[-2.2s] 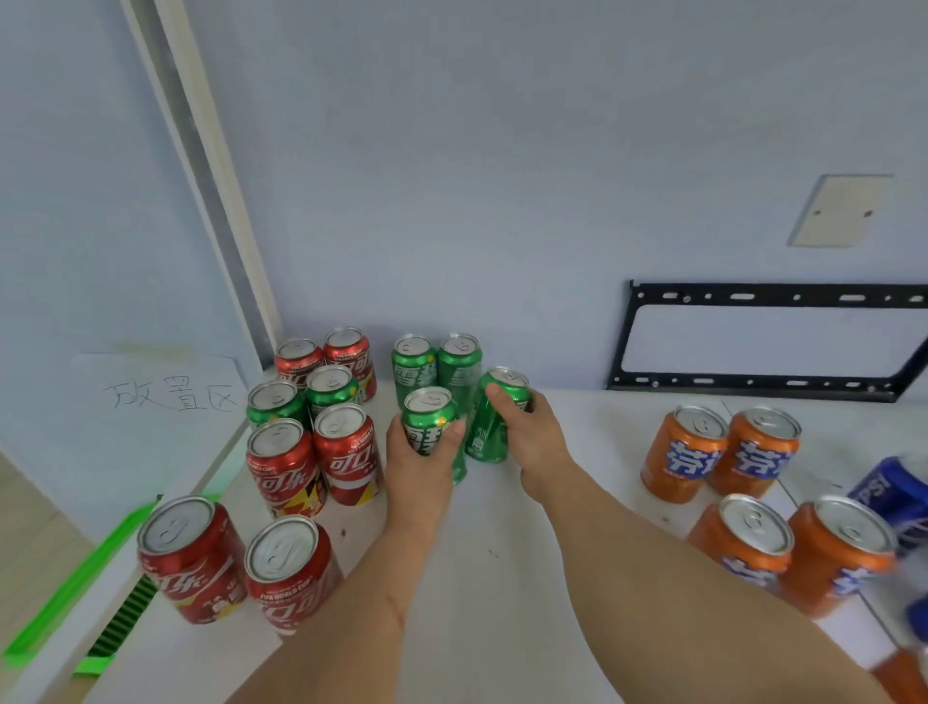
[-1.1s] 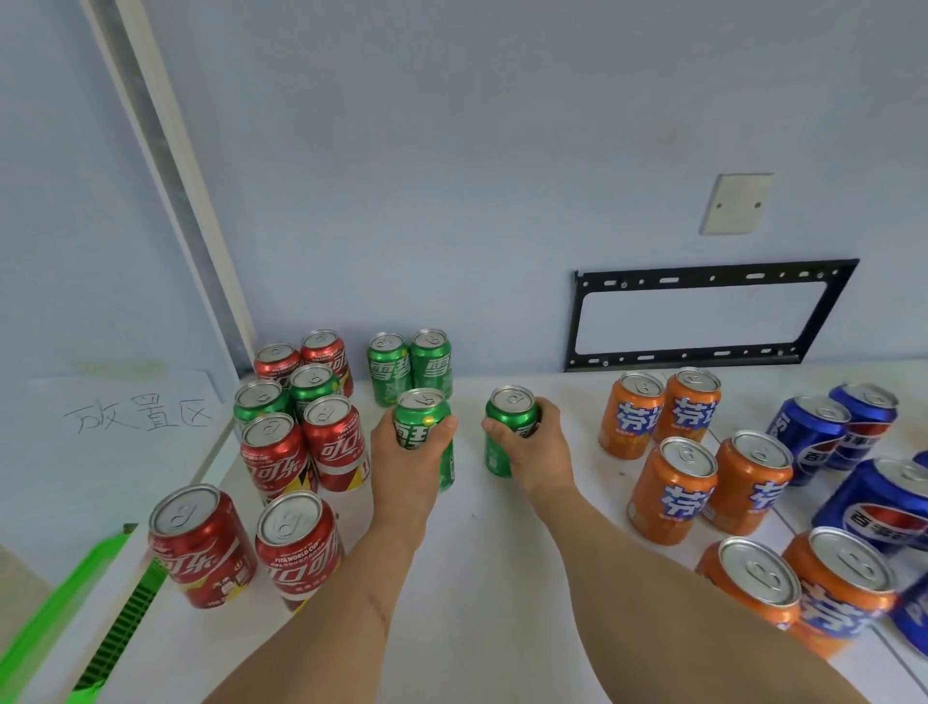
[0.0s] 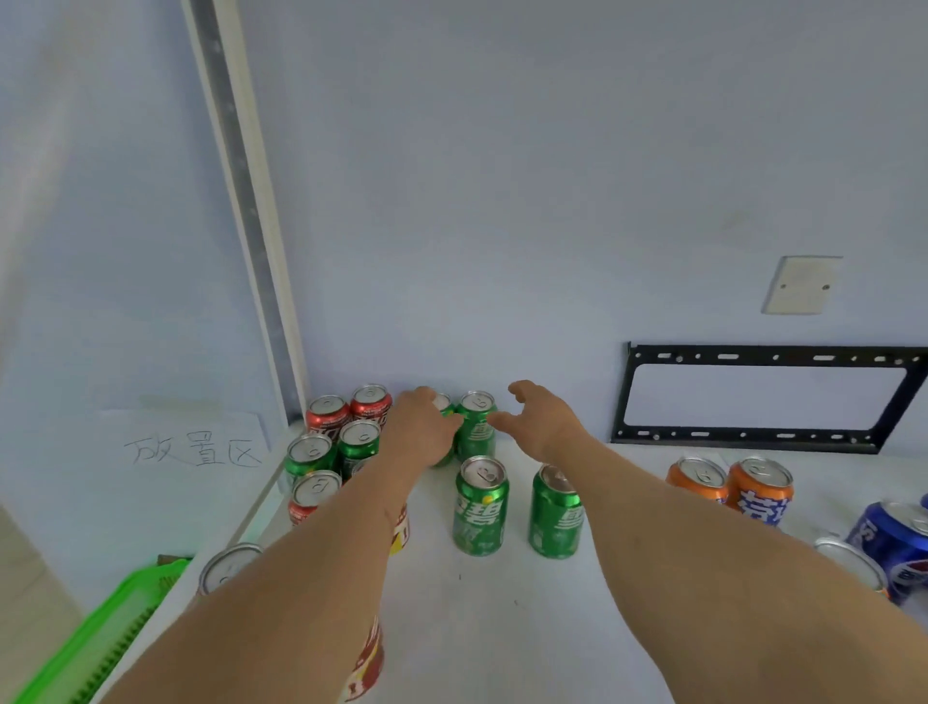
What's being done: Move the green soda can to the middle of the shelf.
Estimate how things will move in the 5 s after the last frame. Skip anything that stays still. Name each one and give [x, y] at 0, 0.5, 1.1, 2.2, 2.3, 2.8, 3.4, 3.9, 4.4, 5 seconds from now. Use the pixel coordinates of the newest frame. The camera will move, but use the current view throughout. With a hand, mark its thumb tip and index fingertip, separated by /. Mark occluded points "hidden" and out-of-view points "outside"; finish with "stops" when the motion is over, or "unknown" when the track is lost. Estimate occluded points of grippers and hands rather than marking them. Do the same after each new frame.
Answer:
green Sprite can: [441, 430] [437, 427] [437, 417] [476, 644] [479, 660] [473, 679] [485, 594] [484, 581] stops
green Sprite can: [476, 424] [477, 424] [487, 400] [582, 618] [590, 629] [586, 607] [566, 631] stops
left hand: [459, 414]/[436, 409] [447, 435]/[420, 388] [458, 418]/[433, 385] [514, 617]/[482, 565] [515, 629]/[482, 578] [514, 653]/[474, 595] [527, 610]/[487, 541] [518, 607]/[454, 533] [381, 548]/[372, 537] [306, 429]/[275, 425]
right hand: [488, 411]/[513, 383] [465, 436]/[486, 405] [472, 401]/[484, 387] [561, 565]/[572, 555] [563, 577]/[579, 563] [542, 585]/[581, 546] [575, 703]/[592, 653] outside/[574, 665] [476, 580]/[484, 557] [373, 426]/[404, 405]

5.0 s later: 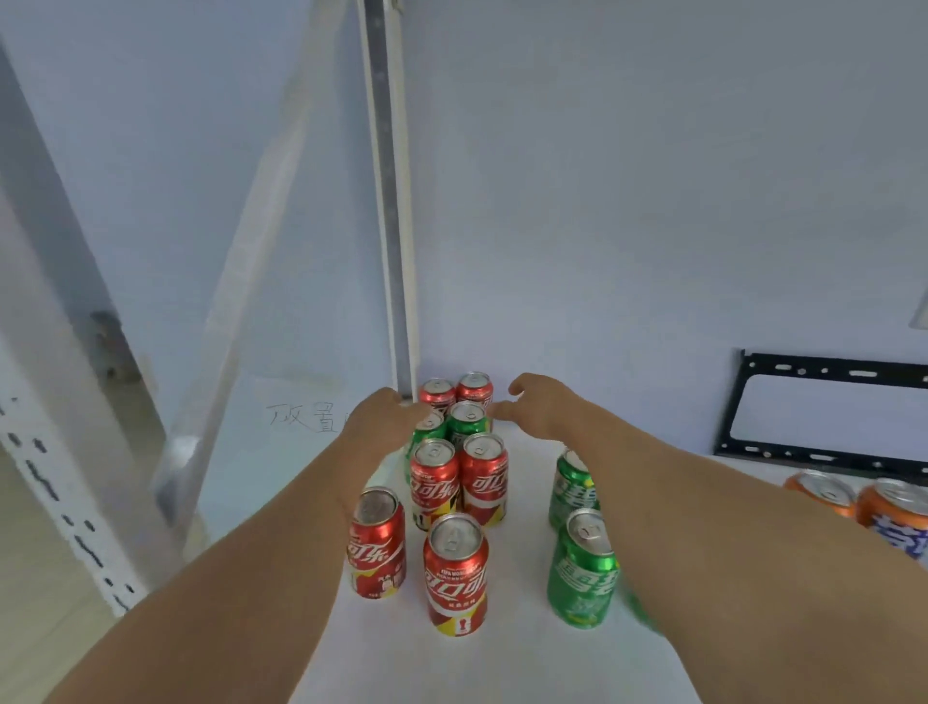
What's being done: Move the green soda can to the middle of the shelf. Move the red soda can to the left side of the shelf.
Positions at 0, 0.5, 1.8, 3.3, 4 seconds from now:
green Sprite can: [426, 428] [426, 430] [450, 371] outside [593, 693]
green Sprite can: [467, 421] [466, 423] [520, 360] outside [710, 702]
left hand: [428, 400]/[400, 396] [449, 427]/[423, 416] [461, 315]/[460, 336] outside/[554, 669] [658, 690]/[608, 601]
right hand: [486, 403]/[510, 390] [456, 432]/[471, 409] [505, 328]/[508, 338] [669, 696]/[709, 632] outside

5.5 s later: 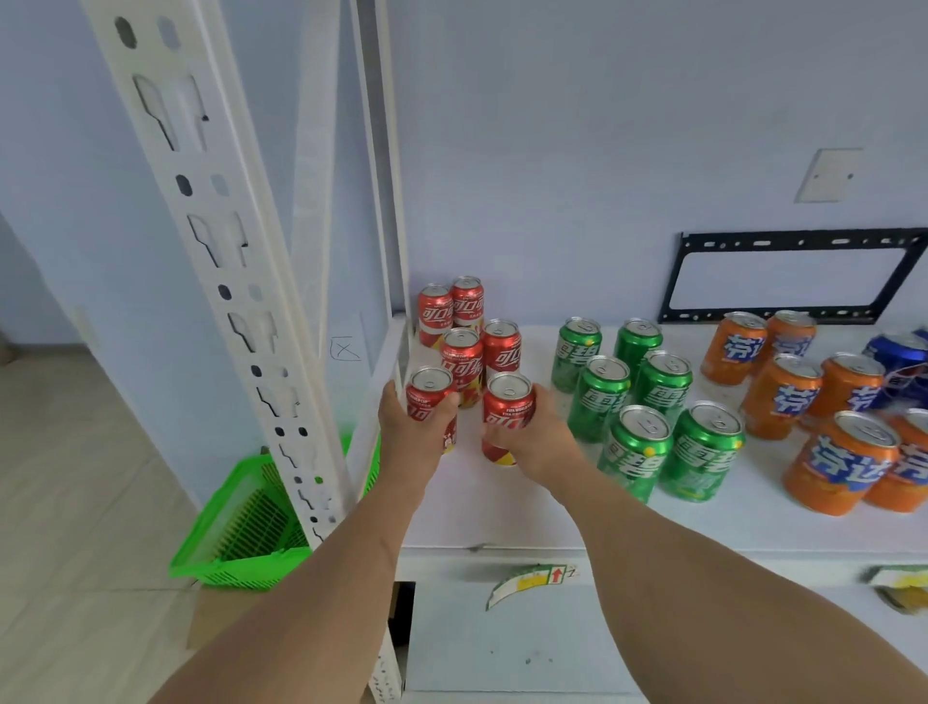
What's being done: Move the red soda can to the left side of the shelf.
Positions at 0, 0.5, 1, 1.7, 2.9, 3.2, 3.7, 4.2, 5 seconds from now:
red Coca-Cola can: [431, 406] [435, 426] [433, 461] [440, 462] [440, 473] stops
red Coca-Cola can: [508, 418] [532, 426] [530, 461] stops
red Coca-Cola can: [461, 364] [461, 364] [461, 364] [461, 364] [461, 364] [463, 366] [457, 377] [452, 401] [456, 401]
red Coca-Cola can: [500, 350] [500, 350] [500, 350] [500, 350] [500, 350] [500, 356] [500, 360] [511, 364] [518, 390]
left hand: [453, 394]/[396, 376] [464, 404]/[426, 392] [457, 433]/[423, 425] [475, 460]/[440, 428] [478, 339]/[456, 321] [481, 361]/[467, 328] [479, 360]/[468, 345] [472, 397]/[454, 371] [479, 353]/[458, 335]
right hand: [480, 428]/[514, 390] [507, 424]/[536, 403] [504, 462]/[537, 437] [504, 488]/[571, 439] [504, 345]/[518, 295] [495, 364]/[496, 311] [496, 363]/[496, 326] [512, 370]/[502, 333] [509, 406]/[521, 357]

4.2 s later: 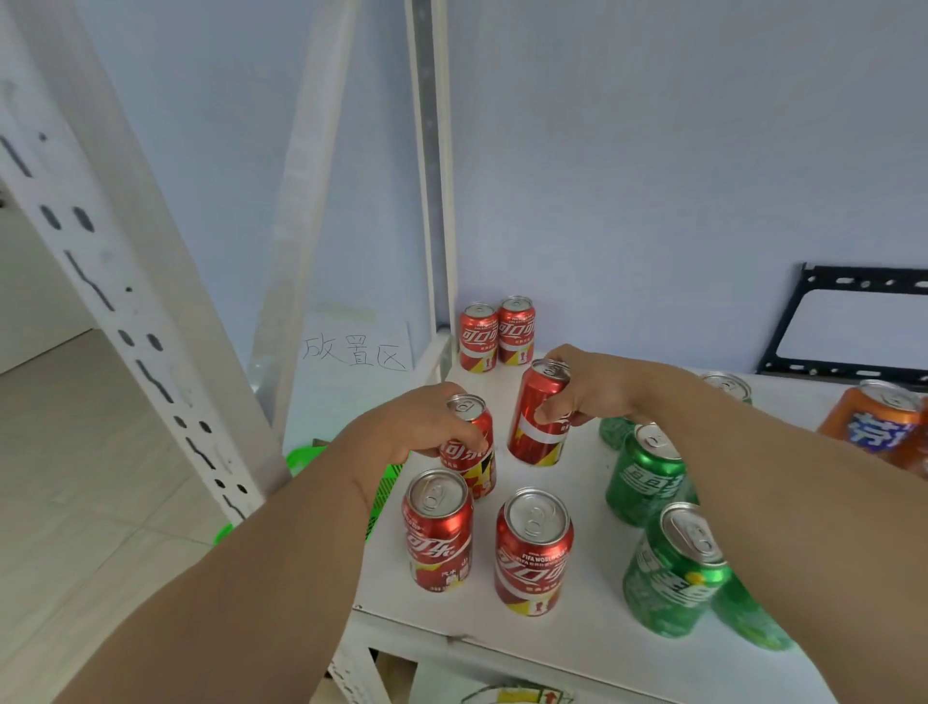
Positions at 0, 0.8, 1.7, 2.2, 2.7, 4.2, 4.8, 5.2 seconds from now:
red Coca-Cola can: [541, 412] [545, 446] [545, 460] stops
red Coca-Cola can: [478, 337] [478, 337] [478, 337] [479, 336] [482, 339] [493, 384] stops
red Coca-Cola can: [515, 329] [515, 329] [515, 329] [514, 327] [524, 340] [553, 386] [546, 388] [545, 388]
left hand: [485, 448]/[474, 411] [500, 398]/[483, 371] [481, 330]/[472, 341] [485, 336]/[457, 312] [499, 337]/[482, 307] [506, 369]/[489, 339] [505, 376]/[486, 335] [498, 377]/[492, 356]
right hand: [538, 422]/[536, 374] [527, 466]/[556, 405] [530, 336]/[556, 319] [509, 339]/[520, 288] [518, 343]/[528, 305] [539, 393]/[556, 348] [528, 397]/[557, 355] [526, 387]/[567, 347]

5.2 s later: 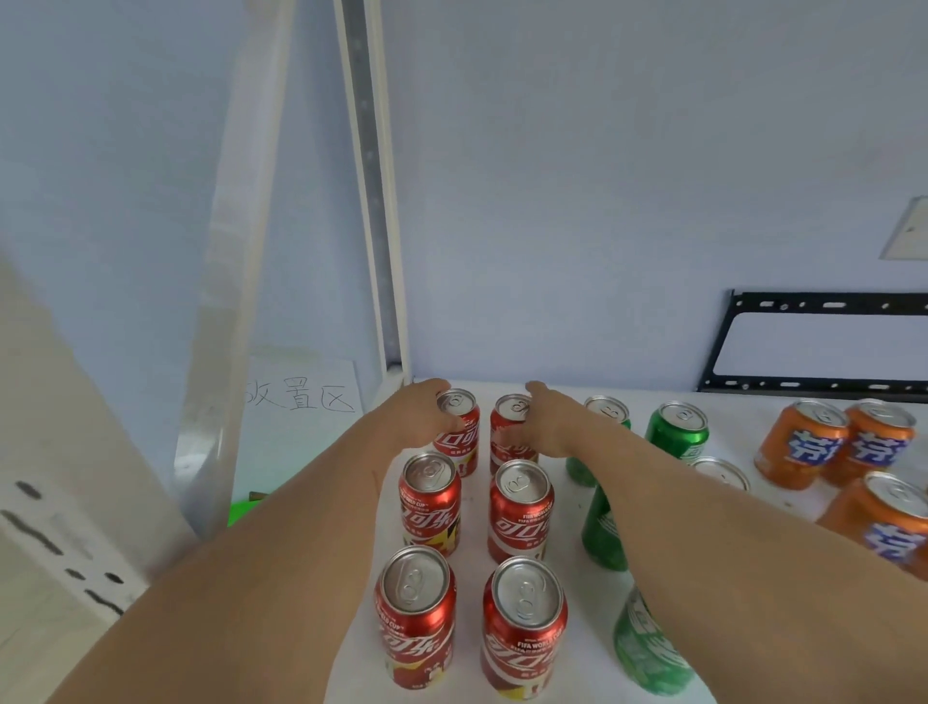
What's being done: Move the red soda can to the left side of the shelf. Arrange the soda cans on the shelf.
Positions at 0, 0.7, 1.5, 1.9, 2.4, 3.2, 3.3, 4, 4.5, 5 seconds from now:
green Sprite can: [605, 528] [605, 528] [605, 528] [605, 528] [605, 528] [605, 528] [605, 528] [617, 509] [631, 504] [629, 505]
green Sprite can: [718, 476] [718, 476] [718, 476] [718, 476] [718, 476] [718, 476] [718, 476] [709, 509] [714, 512] [710, 500]
green Sprite can: [651, 643] [651, 643] [651, 643] [651, 643] [651, 643] [651, 643] [651, 643] [651, 643] [651, 643] [668, 621]
green Sprite can: [769, 653] [769, 653] [769, 653] [769, 653] [769, 653] [769, 653] [769, 653] [769, 653] [769, 653] [795, 627]
left hand: [462, 423]/[452, 398] [471, 481]/[458, 459] [433, 601]/[421, 548] [441, 609]/[426, 548] [547, 491]/[526, 452] [628, 431]/[597, 393] [628, 432]/[599, 395] [668, 486]/[616, 443] [674, 487]/[615, 426] [761, 606]/[685, 555]
right hand: [492, 432]/[528, 383] [499, 511]/[518, 452] [464, 661]/[534, 578] [468, 661]/[532, 584] [585, 530]/[640, 465] [660, 433]/[673, 394] [656, 436]/[670, 403] [691, 479]/[703, 446] [722, 488]/[728, 446] [727, 657]/[768, 572]

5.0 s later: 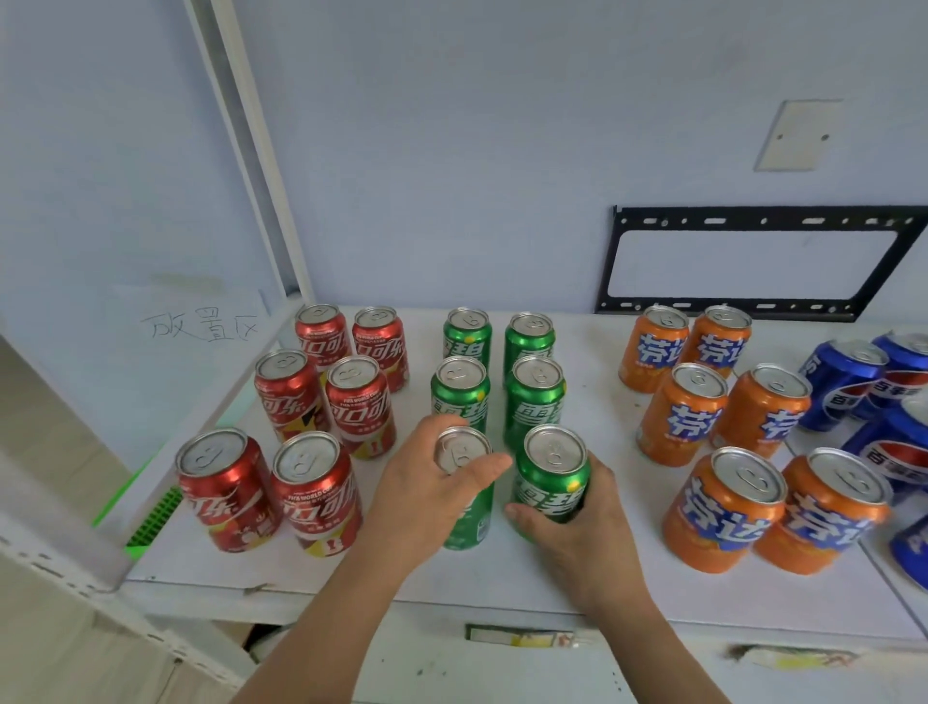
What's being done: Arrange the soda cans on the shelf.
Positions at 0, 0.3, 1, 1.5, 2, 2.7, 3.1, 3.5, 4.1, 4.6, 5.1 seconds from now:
green Sprite can: [464, 488] [453, 494] [442, 488] stops
orange Fanta can: [716, 340] [716, 340] [716, 340] [716, 340] [714, 342] [735, 343] stops
orange Fanta can: [682, 414] [682, 414] [682, 414] [682, 414] [682, 414] [684, 416] [690, 411] [698, 402] stops
orange Fanta can: [760, 411] [760, 411] [760, 411] [760, 411] [760, 411] [772, 414] [766, 413] [780, 414] stops
orange Fanta can: [724, 509] [724, 509] [724, 509] [724, 509] [724, 509] [724, 509] [724, 509] [709, 518] [663, 497] stops
orange Fanta can: [822, 511] [822, 511] [822, 511] [822, 511] [822, 511] [822, 511] [822, 511] [838, 511] [820, 525] [842, 537] hidden
left hand: [507, 459]/[474, 429] [496, 467]/[465, 431] [530, 410]/[505, 380] [703, 312]/[661, 291] [686, 334]/[649, 301] [728, 378]/[691, 373] [735, 408]/[696, 365] [838, 430]/[764, 415] [771, 450]/[749, 452] [832, 414]/[777, 405] [926, 333]/[867, 308]
right hand: [503, 512]/[558, 446] [509, 530]/[553, 467] [551, 493]/[597, 417] [761, 330]/[768, 304] [699, 339]/[710, 299] [754, 367]/[746, 340] [751, 406]/[751, 360] [901, 463]/[861, 406] [799, 569]/[818, 483] [880, 510]/[877, 428] outside

